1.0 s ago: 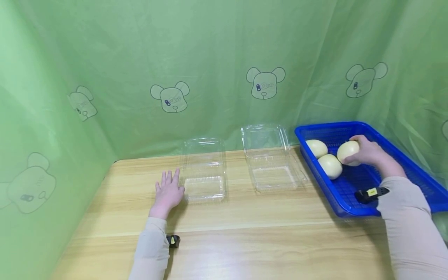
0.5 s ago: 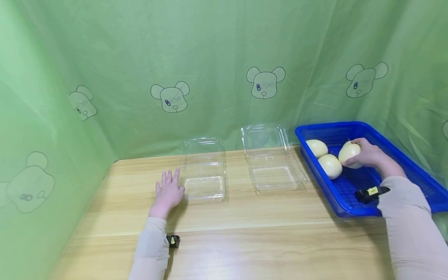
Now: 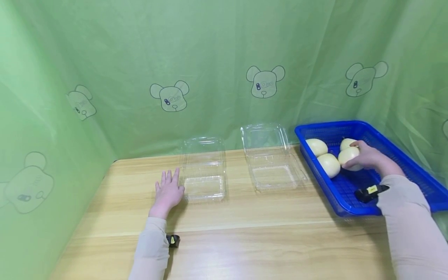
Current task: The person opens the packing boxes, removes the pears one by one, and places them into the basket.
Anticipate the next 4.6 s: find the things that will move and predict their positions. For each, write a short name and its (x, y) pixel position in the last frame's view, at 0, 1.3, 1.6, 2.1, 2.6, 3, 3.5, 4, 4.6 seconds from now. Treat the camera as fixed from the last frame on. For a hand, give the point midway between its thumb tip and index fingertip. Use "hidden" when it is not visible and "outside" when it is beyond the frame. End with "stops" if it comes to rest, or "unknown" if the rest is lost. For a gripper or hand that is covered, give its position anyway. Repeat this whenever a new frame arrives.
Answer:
pale yellow pear: (351, 159) hidden (353, 166) (355, 168) stops

